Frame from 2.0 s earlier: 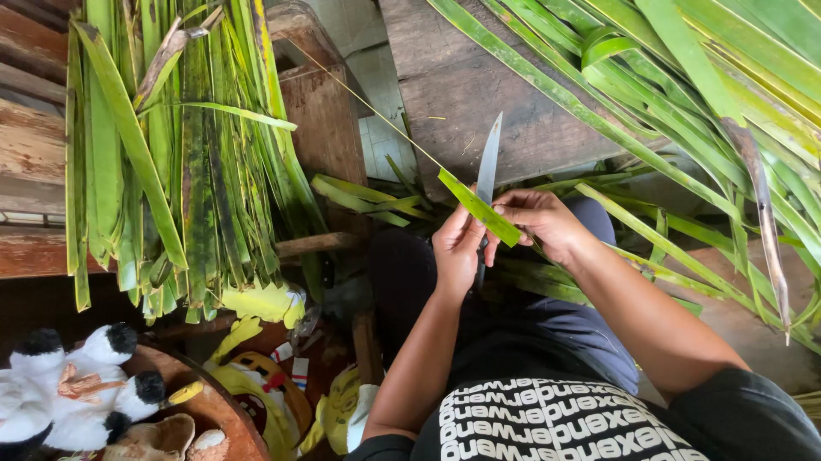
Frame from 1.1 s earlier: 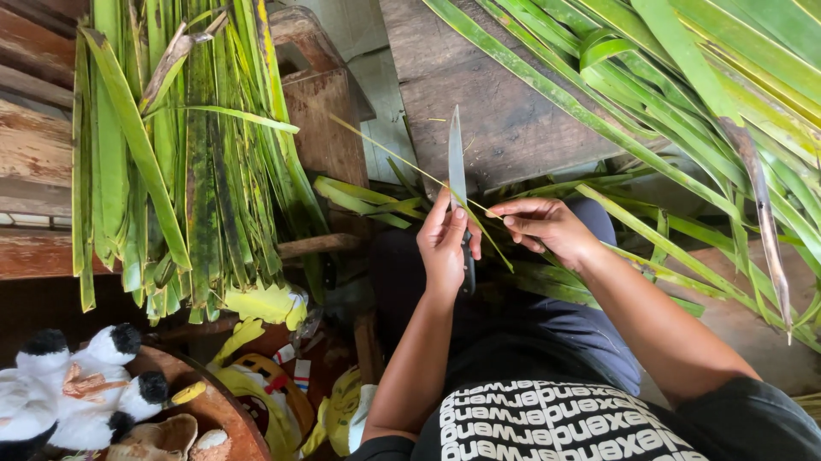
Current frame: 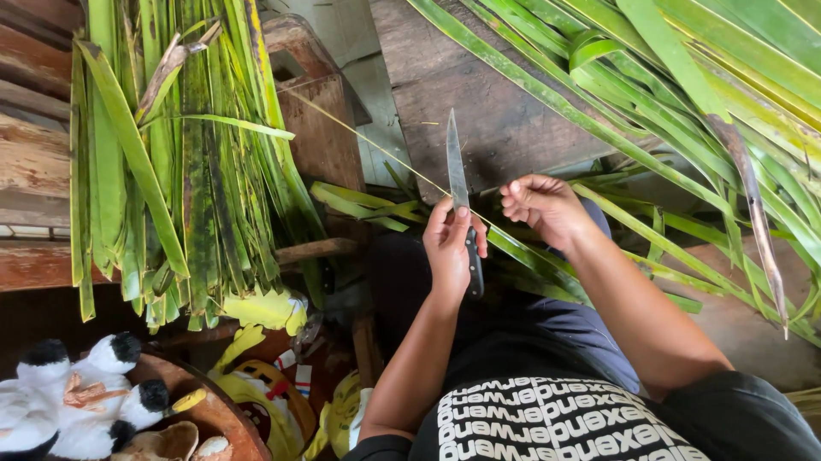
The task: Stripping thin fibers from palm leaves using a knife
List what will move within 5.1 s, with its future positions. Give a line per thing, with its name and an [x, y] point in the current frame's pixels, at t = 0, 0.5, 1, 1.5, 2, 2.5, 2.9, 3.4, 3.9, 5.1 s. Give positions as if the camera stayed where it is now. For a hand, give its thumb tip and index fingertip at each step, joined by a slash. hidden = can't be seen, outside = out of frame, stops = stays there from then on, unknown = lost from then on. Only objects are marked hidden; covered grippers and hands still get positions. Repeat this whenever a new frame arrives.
black-handled knife: [460, 204] [440, 196] [488, 221] [493, 224] [455, 212] [498, 236] [495, 233] [487, 227] [486, 226] [471, 219]
palm leaf with thin bare midrib: [449, 195] [426, 189] [465, 192] [437, 196] [430, 194] [419, 163] [415, 174] [414, 175] [418, 162] [424, 167]
left hand: [465, 209]/[465, 194] [445, 202]/[444, 187] [490, 230]/[483, 201] [493, 235]/[489, 200] [459, 220]/[451, 191] [495, 247]/[491, 208] [491, 239]/[489, 207] [487, 229]/[485, 207] [489, 229]/[484, 203] [474, 221]/[462, 195]
right hand: [512, 184]/[506, 189] [504, 215]/[494, 195] [507, 214]/[503, 219] [495, 213]/[495, 226] [504, 224]/[501, 212] [517, 223]/[504, 218] [503, 217]/[506, 220] [494, 219]/[497, 214] [497, 223]/[499, 225] [500, 224]/[489, 216]

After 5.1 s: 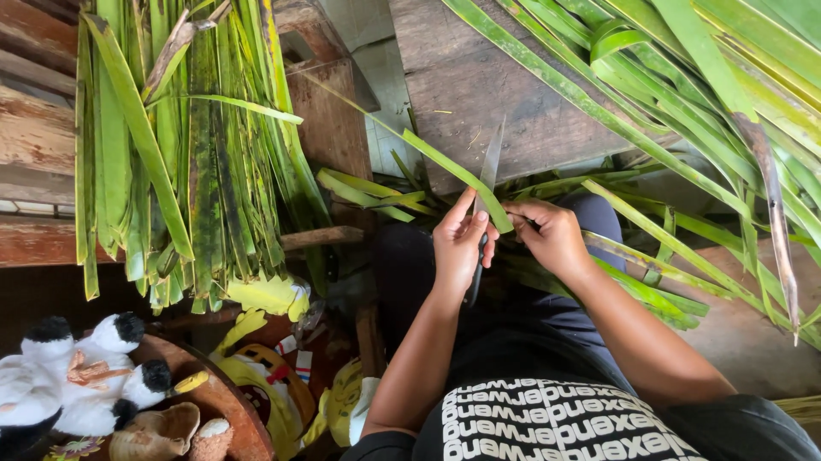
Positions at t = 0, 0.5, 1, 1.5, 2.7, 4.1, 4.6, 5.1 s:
black-handled knife: [482, 211] [487, 212] [473, 204] [477, 206] [470, 203] [440, 201] [460, 205] [423, 205]
palm leaf with thin bare midrib: [436, 156] [444, 162] [443, 173] [447, 179] [457, 187] [430, 193] [442, 197] [438, 207]
left hand: [485, 213]/[474, 186] [491, 218]/[478, 192] [475, 209]/[465, 185] [480, 211]/[471, 186] [471, 206]/[455, 178] [444, 209]/[438, 186] [463, 215]/[461, 195] [425, 208]/[423, 192]
right hand: [512, 217]/[501, 209] [504, 215]/[492, 200] [508, 217]/[497, 207] [505, 212]/[492, 203] [519, 226]/[489, 206] [515, 237]/[513, 234] [520, 250]/[508, 218] [518, 257]/[512, 222]

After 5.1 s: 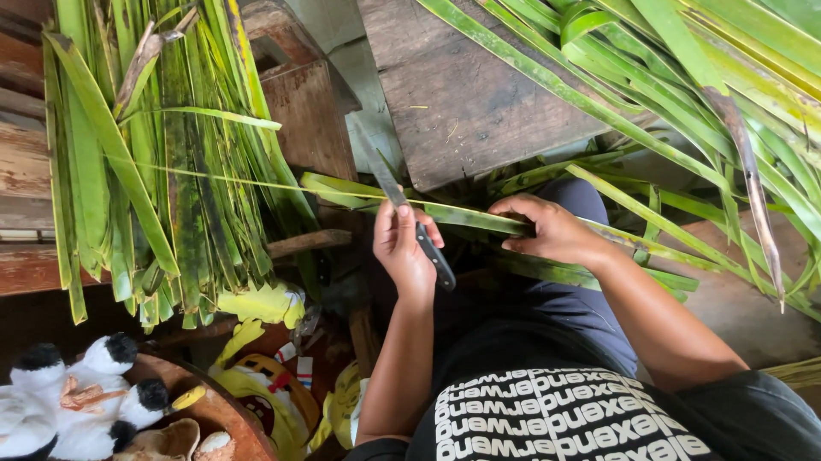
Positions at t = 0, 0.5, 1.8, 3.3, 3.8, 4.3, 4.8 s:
black-handled knife: [402, 205] [479, 214] [479, 224] [447, 211] [432, 204] [420, 204] [446, 206]
palm leaf with thin bare midrib: [417, 205] [434, 165] [421, 184] [428, 182] [424, 191] stops
left hand: [403, 207]/[400, 191] [480, 224]/[462, 187] [481, 228]/[477, 206] [452, 216]/[442, 193] [434, 211]/[415, 189] [422, 213]/[407, 190] [448, 213]/[443, 187]
right hand: [501, 249]/[492, 214] [500, 210]/[508, 227] [490, 220]/[488, 218] [477, 234]/[457, 200] [491, 232]/[458, 209] [500, 223]/[463, 205] [478, 225]/[467, 192]

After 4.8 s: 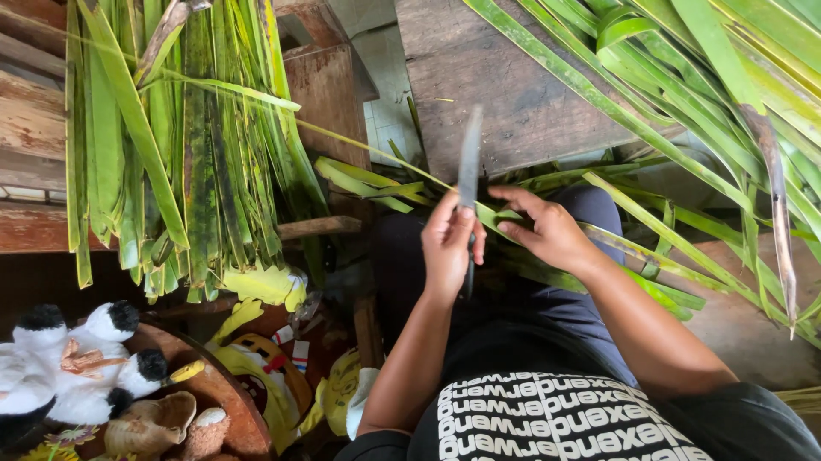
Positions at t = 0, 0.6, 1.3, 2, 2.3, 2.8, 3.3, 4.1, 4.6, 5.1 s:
black-handled knife: [467, 202] [485, 213] [500, 223] [495, 221] [489, 218] [483, 214] [476, 210] [452, 204] [501, 228] [500, 225]
palm leaf with thin bare midrib: [443, 183] [456, 181] [461, 180] [459, 182] [458, 181] [461, 183] [453, 183] [442, 179] [434, 194] [429, 199]
left hand: [469, 209]/[466, 183] [488, 225]/[479, 193] [498, 236]/[493, 198] [488, 236]/[490, 205] [484, 232]/[483, 204] [482, 229]/[475, 195] [475, 223]/[460, 192] [454, 215]/[437, 185] [501, 239]/[496, 199] [503, 229]/[498, 199]
right hand: [497, 224]/[489, 190] [504, 214]/[508, 220] [504, 214]/[495, 221] [502, 221]/[506, 232] [503, 225]/[511, 237] [505, 226]/[489, 216] [495, 223]/[479, 218] [501, 227]/[481, 215] [504, 214]/[500, 216] [507, 214]/[510, 214]

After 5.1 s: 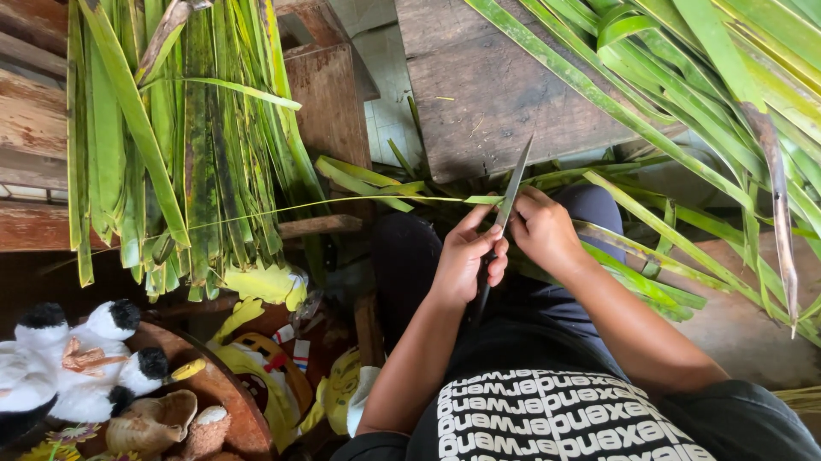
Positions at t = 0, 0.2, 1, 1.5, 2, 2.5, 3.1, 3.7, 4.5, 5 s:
black-handled knife: [500, 223] [494, 220] [492, 212] [484, 206] [482, 208] [458, 198] [491, 225] [522, 224] [505, 233] [506, 231]
palm leaf with thin bare midrib: [430, 197] [430, 197] [433, 181] [436, 181] [435, 179] [432, 178] [438, 175] [437, 161] [439, 157] [445, 148]
left hand: [503, 227]/[498, 197] [498, 222]/[497, 199] [491, 220]/[469, 189] [483, 214]/[486, 203] [478, 212]/[469, 193] [457, 209]/[459, 193] [490, 233]/[490, 213] [520, 234]/[518, 207] [504, 241]/[503, 210] [505, 236]/[508, 210]
right hand: [507, 212]/[511, 213] [506, 213]/[511, 218] [504, 214]/[506, 210] [507, 221]/[510, 220] [505, 223]/[510, 220] [515, 216]/[510, 211] [522, 211]/[516, 212] [540, 217]/[537, 216] [516, 221]/[518, 220] [522, 226]/[523, 221]

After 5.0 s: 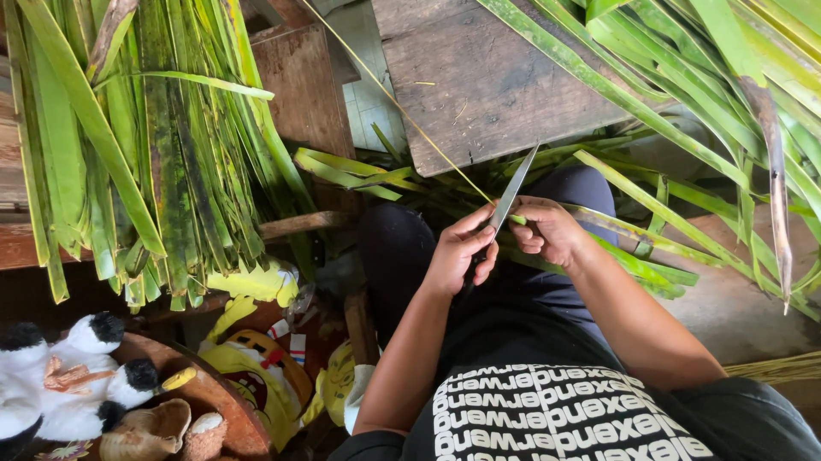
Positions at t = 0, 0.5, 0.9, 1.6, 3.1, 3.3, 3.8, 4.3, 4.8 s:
black-handled knife: [495, 224] [486, 217] [488, 213] [490, 211] [500, 225] [500, 225] [493, 219] [493, 222] [477, 212]
palm leaf with thin bare midrib: [427, 138] [434, 132] [446, 120] [440, 124] [416, 143] [413, 143] [415, 138] stops
left hand: [495, 230]/[496, 202] [489, 219]/[485, 191] [488, 217]/[483, 189] [489, 216]/[484, 187] [500, 228]/[494, 191] [502, 231]/[496, 194] [496, 220]/[490, 192] [496, 223]/[492, 193] [481, 215]/[474, 186]
right hand: [511, 219]/[512, 213] [510, 215]/[506, 215] [502, 215]/[496, 209] [504, 215]/[501, 211] [511, 213]/[510, 209] [512, 212]/[510, 208] [508, 212]/[505, 211] [509, 213]/[507, 215] [500, 218]/[491, 209]

